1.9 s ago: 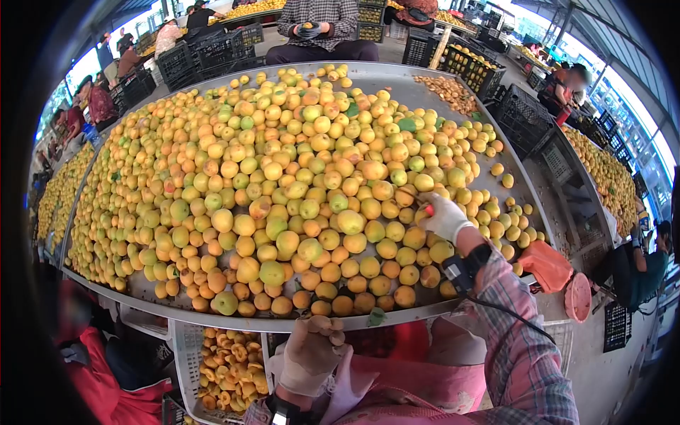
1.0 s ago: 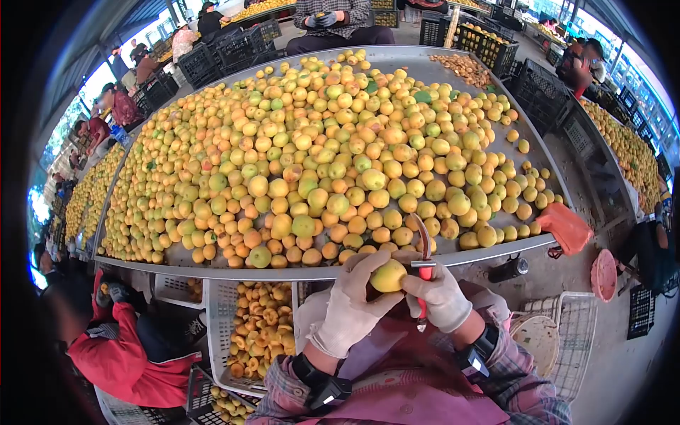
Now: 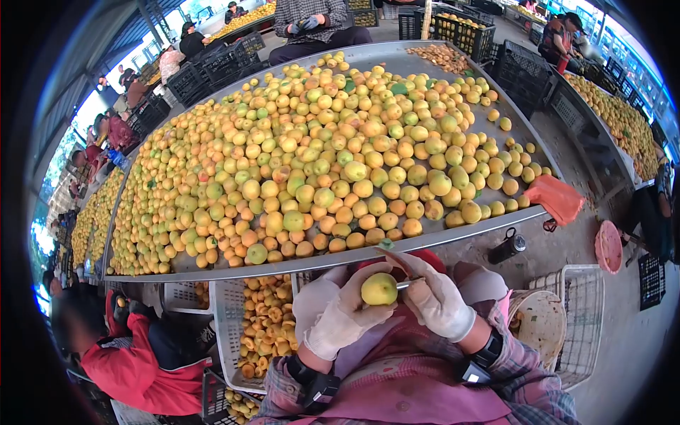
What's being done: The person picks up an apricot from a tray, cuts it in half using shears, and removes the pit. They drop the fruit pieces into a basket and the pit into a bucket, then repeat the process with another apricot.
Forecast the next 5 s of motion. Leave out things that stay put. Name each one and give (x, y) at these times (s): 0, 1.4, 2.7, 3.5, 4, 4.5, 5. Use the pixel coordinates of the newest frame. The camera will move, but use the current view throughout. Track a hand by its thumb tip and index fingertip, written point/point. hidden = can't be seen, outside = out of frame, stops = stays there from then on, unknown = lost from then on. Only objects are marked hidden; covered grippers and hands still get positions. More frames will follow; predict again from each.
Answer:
red-handled curved fruit knife: (409, 280) (411, 281) (412, 286) (421, 277) (425, 280) (420, 277) (420, 284)
yellow apricot: (379, 290) (384, 280) (392, 275) (401, 269) (403, 269) (397, 267) (397, 278)
left hand: (394, 313)/(386, 270) (394, 292)/(391, 265) (398, 289)/(400, 261) (419, 282)/(402, 250) (423, 285)/(405, 255) (407, 282)/(403, 257) (423, 298)/(393, 258)
right hand: (413, 284)/(392, 255) (423, 264)/(387, 260) (408, 297)/(414, 251) (411, 291)/(419, 248) (413, 294)/(418, 244) (412, 290)/(414, 241) (407, 300)/(410, 253)

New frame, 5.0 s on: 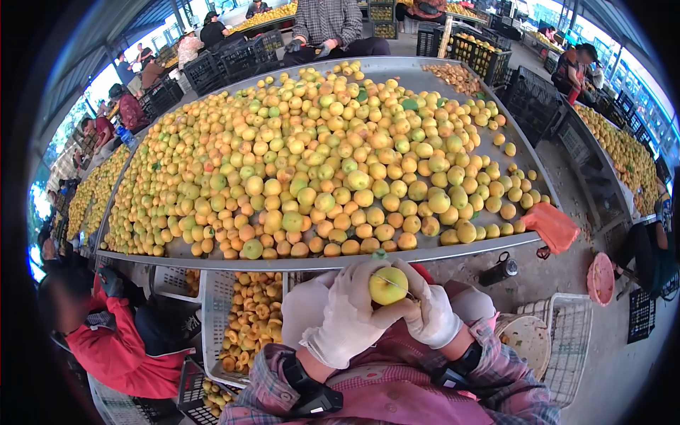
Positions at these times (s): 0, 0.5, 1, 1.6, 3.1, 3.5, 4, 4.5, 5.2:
red-handled curved fruit knife: (409, 294) (402, 294) (409, 315) (412, 316) (400, 309) (403, 310) (405, 313) (407, 316) (408, 305)
yellow apricot: (388, 286) (382, 288) (389, 306) (391, 305) (377, 301) (375, 301) (379, 304) (379, 306) (383, 292)
left hand: (411, 308)/(386, 267) (412, 308)/(381, 276) (414, 334)/(394, 287) (422, 335)/(395, 288) (397, 320)/(383, 282) (395, 325)/(381, 284) (399, 330)/(385, 290) (397, 332)/(388, 292) (399, 311)/(388, 282)
right hand: (395, 308)/(403, 264) (392, 309)/(395, 263) (401, 333)/(401, 273) (396, 330)/(404, 275) (391, 327)/(393, 272) (393, 328)/(395, 272) (397, 330)/(399, 273) (398, 333)/(398, 278) (397, 317)/(405, 267)

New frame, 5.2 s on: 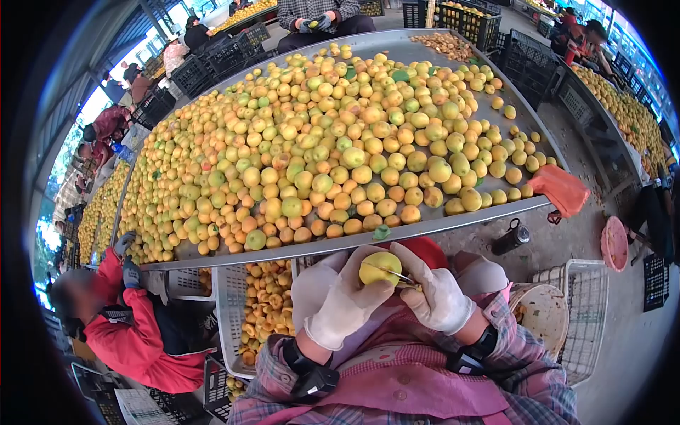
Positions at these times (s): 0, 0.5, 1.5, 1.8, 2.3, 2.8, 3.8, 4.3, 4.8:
red-handled curved fruit knife: (409, 282) (407, 282) (405, 269) (400, 273) (453, 248) (489, 239) (466, 247) (459, 226) (454, 236)
yellow apricot: (380, 270) (380, 269) (375, 255) (369, 260) (357, 266) (375, 283) (381, 297) stops
left hand: (399, 289)/(386, 259) (405, 290)/(381, 255) (399, 258)/(379, 246) (386, 260)/(383, 255) (350, 268)/(362, 247) (352, 287)/(392, 261) (372, 280)/(403, 273) (372, 267)/(401, 263) (380, 273)/(403, 273)
right hand: (398, 296)/(402, 242) (393, 295)/(399, 242) (393, 278)/(391, 244) (391, 283)/(386, 247) (452, 222)/(436, 246) (461, 220)/(458, 246) (475, 215)/(444, 198) (457, 196)/(436, 181) (461, 204)/(434, 184)

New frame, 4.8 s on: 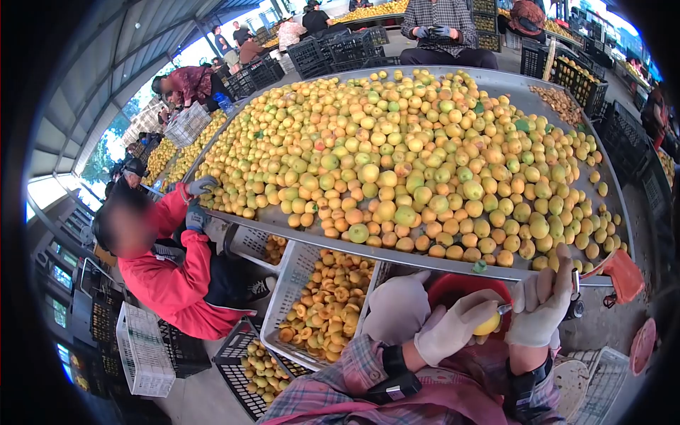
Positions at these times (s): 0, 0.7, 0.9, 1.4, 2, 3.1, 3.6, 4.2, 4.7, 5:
red-handled curved fruit knife: (558, 287) (546, 292) (538, 311) (567, 299) (507, 301) (513, 297) (510, 305) (479, 295) (366, 286) (407, 299)
yellow apricot: (486, 321) (479, 316) (478, 316) (484, 303) (482, 305) (486, 316) (468, 291) (399, 292) (305, 300) (387, 296)
apricot half: hidden hidden hidden hidden hidden hidden (493, 298) (459, 290) hidden hidden
left hand: (493, 301)/(503, 307) (486, 324)/(489, 303) (487, 326)/(489, 299) (489, 315)/(492, 294) (489, 328)/(496, 287) (497, 330)/(500, 299) (466, 304)/(469, 272) (387, 302)/(399, 272) (284, 297)/(310, 285) (377, 288)/(392, 287)
right hand: (571, 263)/(557, 241) (533, 264)/(518, 256) (523, 283)/(515, 270) (558, 271)/(546, 258) (500, 290)/(480, 299) (495, 301)/(483, 291) (498, 302)/(490, 285) (467, 291)/(460, 280) (347, 301)/(347, 285) (385, 313)/(391, 290)

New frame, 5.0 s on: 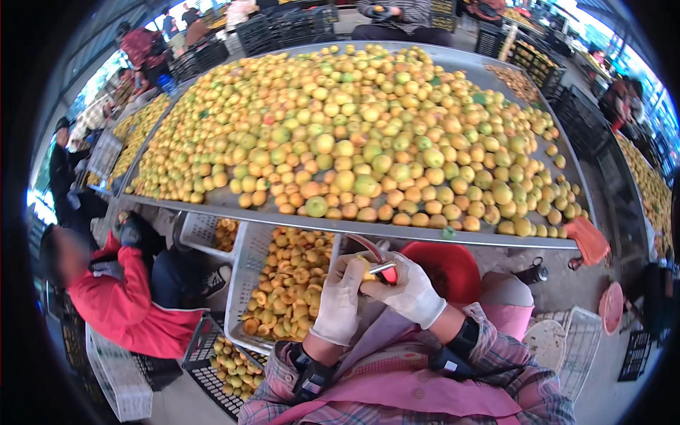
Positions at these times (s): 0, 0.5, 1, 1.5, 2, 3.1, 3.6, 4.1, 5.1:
red-handled curved fruit knife: (385, 270) (444, 279) (453, 274) (414, 239) (472, 244) (529, 277) (531, 259) (541, 258) (512, 286)
yellow apricot: (364, 268) (427, 275) (430, 270) (370, 287) (392, 288) (441, 297) (447, 302) (455, 290) (444, 313)
left hand: (354, 260)/(367, 258) (421, 258)/(427, 257) (441, 277)/(436, 256) (375, 294)/(378, 270) (403, 299)/(405, 279) (462, 320)/(458, 298) (464, 324)/(465, 305) (466, 300)/(469, 287) (441, 311)/(455, 282)
right hand: (363, 288)/(365, 261) (422, 284)/(421, 271) (431, 278)/(429, 260) (399, 251)/(398, 257) (450, 223)/(437, 252) (515, 269)/(489, 288) (517, 240)/(503, 276) (514, 246)/(511, 256) (475, 284)/(476, 284)

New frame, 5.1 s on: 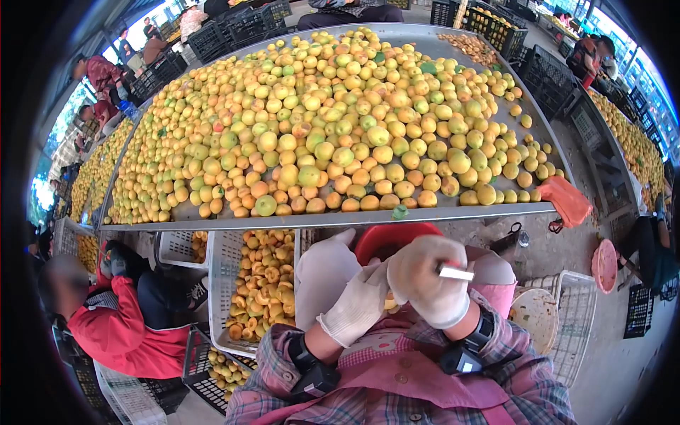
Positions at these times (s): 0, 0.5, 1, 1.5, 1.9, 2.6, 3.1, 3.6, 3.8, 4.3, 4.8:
red-handled curved fruit knife: (452, 271) (469, 229) (463, 241) (435, 273) (448, 284) (462, 266) (465, 244) (461, 269) (455, 277) (482, 240) (378, 245)
yellow apricot: (391, 302) (392, 297) (384, 272) (385, 285) (386, 295) (388, 295) (387, 287) (386, 299) (386, 302) (383, 262) (365, 242)
left hand: (389, 299)/(398, 268) (408, 304)/(412, 269) (393, 267)/(388, 251) (398, 285)/(390, 248) (407, 302)/(405, 256) (406, 309)/(400, 252) (399, 302)/(399, 258) (402, 307)/(391, 254) (409, 315)/(405, 267) (382, 261)/(382, 250) (361, 235)/(367, 233)
right hand: (404, 273)/(404, 272) (462, 211)/(443, 250) (426, 228)/(429, 249) (381, 270)/(391, 275) (422, 275)/(412, 298) (417, 281)/(415, 285) (411, 251)/(427, 266) (406, 285)/(407, 274) (398, 296)/(403, 274) (471, 216)/(450, 251) (363, 245)/(361, 224)

